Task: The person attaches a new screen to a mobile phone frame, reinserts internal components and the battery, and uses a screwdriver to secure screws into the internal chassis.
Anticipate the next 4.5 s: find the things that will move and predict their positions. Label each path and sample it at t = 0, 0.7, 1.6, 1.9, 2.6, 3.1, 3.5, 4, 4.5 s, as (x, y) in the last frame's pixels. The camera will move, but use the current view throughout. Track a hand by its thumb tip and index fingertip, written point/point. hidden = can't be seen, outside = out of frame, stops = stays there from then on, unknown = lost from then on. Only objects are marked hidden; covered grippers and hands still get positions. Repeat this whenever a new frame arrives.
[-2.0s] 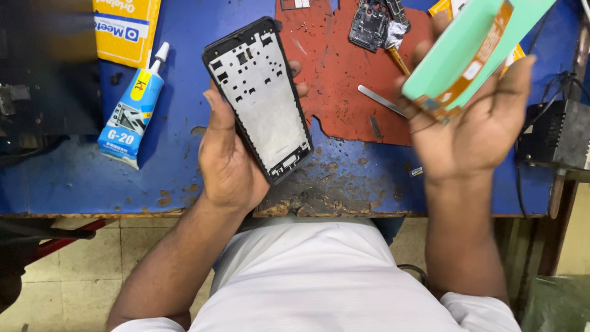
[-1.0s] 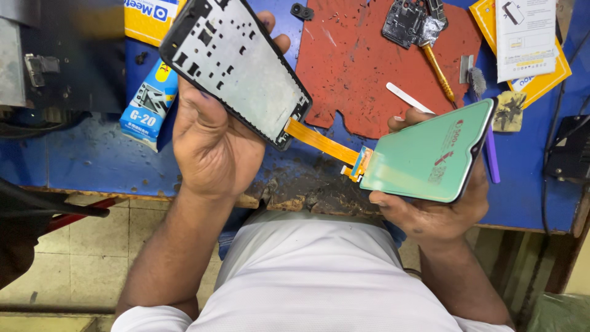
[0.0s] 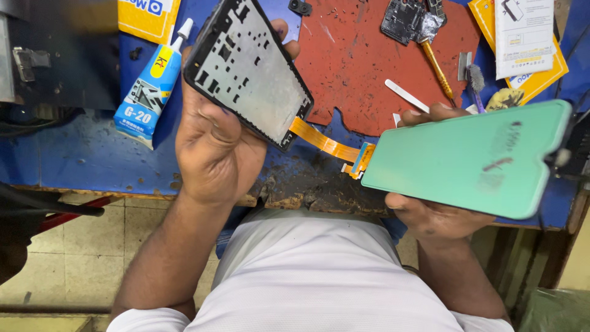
phone chassis with circuit board and battery: (251, 74) (272, 83) (310, 100) (312, 93) (298, 91) (289, 103) (298, 105) (296, 115) (287, 101)
replacement LCD screen with orange flex cable: (466, 160) (453, 177) (390, 153) (333, 105) (314, 96) (290, 102) (298, 105) (296, 115) (287, 101)
left hand: (210, 114)/(224, 41) (236, 129)/(251, 70) (277, 148)/(294, 90) (288, 146)/(302, 74) (277, 141)/(298, 76) (291, 99)/(282, 72) (292, 104)/(279, 65) (281, 88)/(293, 36) (265, 74)/(270, 30)
right hand: (394, 197)/(479, 121) (369, 200)/(426, 124) (331, 191)/(398, 124) (308, 168)/(344, 107) (298, 165)/(321, 108) (315, 158)/(331, 115) (346, 157)/(344, 144) (344, 165)/(342, 150) (345, 162)/(346, 141)

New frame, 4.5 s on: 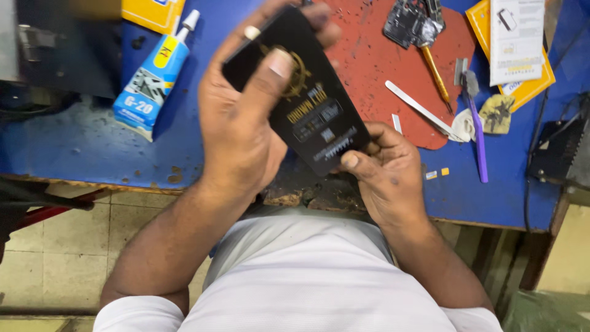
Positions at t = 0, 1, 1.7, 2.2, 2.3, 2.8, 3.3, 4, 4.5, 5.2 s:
phone chassis with circuit board and battery: (298, 90) (291, 89) (308, 103) (311, 110) (310, 108) (320, 98) (291, 108) (289, 112) (294, 117) (297, 118)
replacement LCD screen with orange flex cable: (298, 90) (291, 89) (308, 103) (311, 110) (310, 108) hidden hidden hidden hidden hidden
left hand: (286, 59)/(290, 17) (257, 42)/(269, 32) (296, 80)/outside (285, 74)/(308, 16) (283, 72)/(308, 15) (277, 118)/(279, 23) (325, 124)/(319, 64) (319, 120)/(321, 68) (312, 104)/(327, 75) (299, 93)/(326, 79)
right hand: (349, 154)/(350, 134) (351, 137)/(343, 124) (353, 150)/(354, 124) (356, 156)/(359, 129) (355, 156)/(359, 130) (386, 146)/(390, 137) (334, 177)/(326, 170) (356, 162)/(352, 155) (351, 166)/(351, 156) (337, 173)/(345, 161)

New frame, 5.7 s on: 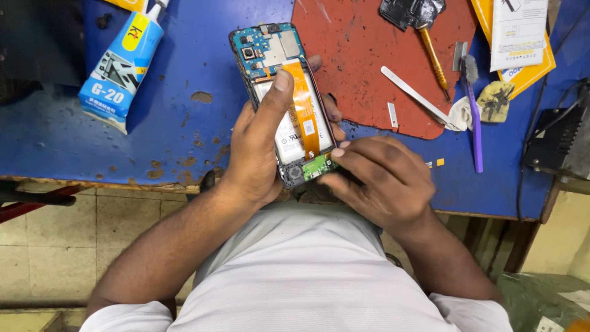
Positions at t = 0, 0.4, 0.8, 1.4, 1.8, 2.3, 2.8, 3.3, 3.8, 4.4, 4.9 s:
phone chassis with circuit board and battery: (284, 106) (298, 119) (311, 124) (311, 119) (311, 119) (301, 118) (300, 128) (303, 130) (301, 115) (300, 131) (315, 142)
left hand: (276, 78)/(316, 62) (327, 142)/(333, 80) (333, 150)/(341, 138) (331, 145)/(332, 135) (329, 145)/(331, 133) (322, 148)/(324, 145) (324, 150)/(332, 110) (325, 152)/(334, 114) (324, 126)/(311, 60) (280, 109)/(294, 79) (303, 129)/(313, 99)
right hand: (318, 175)/(338, 153) (315, 186)/(324, 162) (347, 141)/(346, 126) (337, 140)/(325, 114) (334, 140)/(323, 114) (332, 140)/(316, 111) (344, 139)/(330, 107) (339, 150)/(324, 113) (309, 180)/(338, 126) (316, 188)/(343, 133) (307, 190)/(330, 108)

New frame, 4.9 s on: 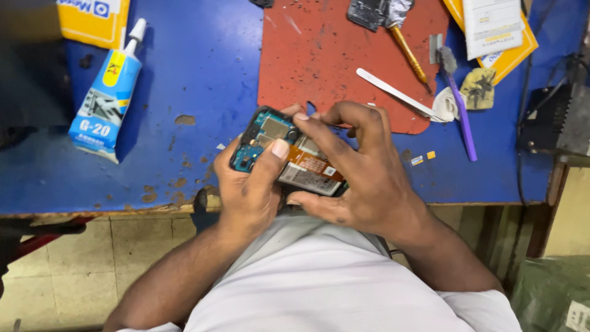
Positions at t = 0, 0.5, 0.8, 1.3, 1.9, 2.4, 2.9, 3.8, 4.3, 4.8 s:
phone chassis with circuit board and battery: (293, 155) (208, 121) (176, 115) (178, 122) (286, 123) (304, 134) (294, 157) (298, 126) (258, 113) (259, 121)
metal tweezers: (398, 94) (390, 87) (428, 92) (425, 109) (445, 103) stops
black charging cable: hidden hidden hidden hidden hidden hidden hidden hidden (372, 233) (365, 166)
left hand: (279, 143)/(289, 113) (168, 116)/(166, 84) (137, 117)/(138, 79) (141, 122)/(142, 86) (256, 114)/(260, 77) (274, 169)/(249, 63) (295, 194)/(244, 140) (291, 142)/(255, 105) (207, 106)/(209, 84) (206, 122)/(209, 94)
right hand: (292, 202)/(302, 121) (405, 100)/(400, 89) (435, 106)/(436, 85) (430, 118)/(433, 103) (312, 180)/(326, 119) (323, 179)/(341, 125) (339, 207)/(347, 139) (416, 205)/(419, 192) (403, 247)/(388, 229) (364, 177)/(378, 146)

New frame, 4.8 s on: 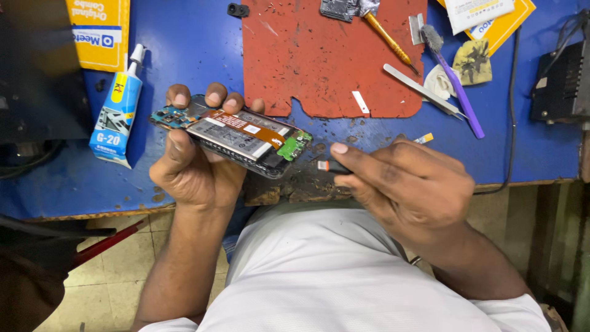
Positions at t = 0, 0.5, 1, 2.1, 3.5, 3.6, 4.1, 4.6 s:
phone chassis with circuit board and battery: (230, 133) (235, 136) (234, 145) outside outside stops
black charging cable: (336, 167) (324, 158) (330, 167) (339, 86) (330, 70) stops
left hand: (174, 139)/(183, 114) (194, 149)/(185, 116) (208, 166)/(180, 123) outside outside stops
right hand: (339, 178)/(343, 146) (329, 171)/(333, 141) (328, 174)/(332, 150) (334, 52)/(329, 28) stops

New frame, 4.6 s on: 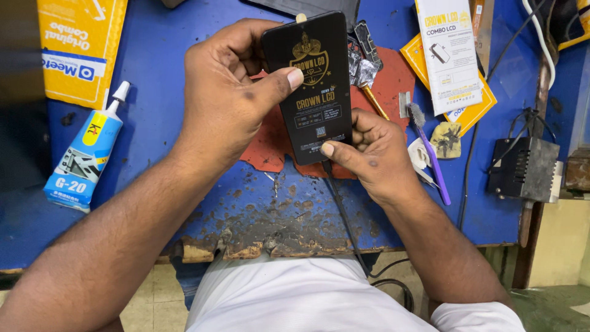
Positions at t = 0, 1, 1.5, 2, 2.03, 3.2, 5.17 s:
phone chassis with circuit board and battery: (311, 89) (311, 89) (325, 84) (331, 93) (331, 95) (319, 139) (287, 171)
replacement LCD screen with orange flex cable: (311, 89) (311, 89) (326, 84) (334, 96) (334, 99) (320, 143) hidden
black charging cable: (328, 170) (328, 169) (360, 170) (362, 175) (363, 175) hidden (350, 174)
left hand: (298, 75)/(295, 40) (298, 75)/(293, 42) (307, 79)/(296, 48) (340, 118)/(328, 69) (339, 119)/(328, 69) (305, 163)/(292, 130) (251, 175)/(247, 150)
right hand: (325, 148)/(325, 129) (325, 148)/(325, 130) (349, 141)/(354, 117) (380, 135)/(377, 103) (390, 126)/(385, 94) (364, 175)/(376, 158) unknown

